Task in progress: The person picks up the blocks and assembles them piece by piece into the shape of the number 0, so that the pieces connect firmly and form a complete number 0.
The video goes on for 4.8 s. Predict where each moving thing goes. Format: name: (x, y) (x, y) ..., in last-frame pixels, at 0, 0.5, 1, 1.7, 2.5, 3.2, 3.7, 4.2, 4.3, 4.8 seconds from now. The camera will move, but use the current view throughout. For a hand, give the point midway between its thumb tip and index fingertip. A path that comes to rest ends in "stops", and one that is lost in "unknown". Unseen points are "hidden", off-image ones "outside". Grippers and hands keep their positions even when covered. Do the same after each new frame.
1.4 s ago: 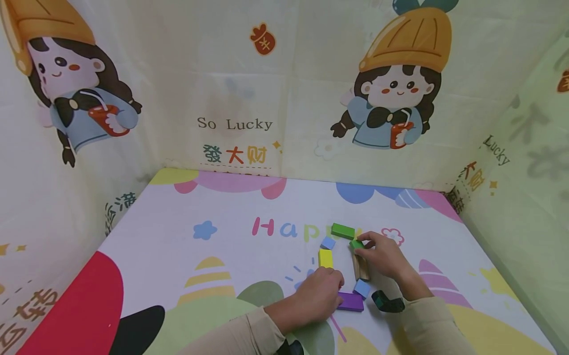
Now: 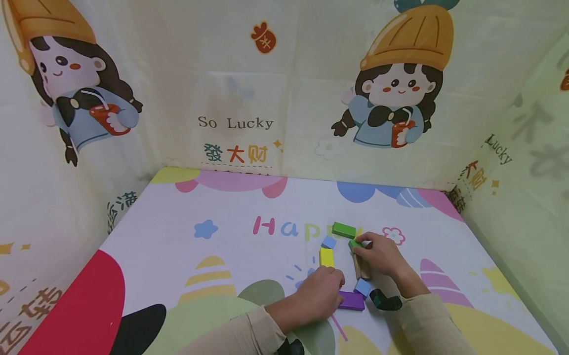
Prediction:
right hand: (357, 248) (356, 248) (357, 247) (356, 248) (357, 249) (358, 242) (355, 237) (350, 233) (349, 233) (345, 230)

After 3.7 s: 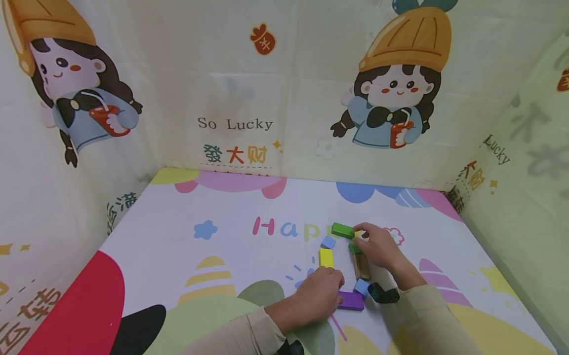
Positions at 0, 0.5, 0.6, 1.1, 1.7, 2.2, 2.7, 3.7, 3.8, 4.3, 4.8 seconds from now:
right hand: (355, 237) (349, 233) (349, 233) (345, 230) (343, 230) (340, 230) (340, 231) (337, 232) stops

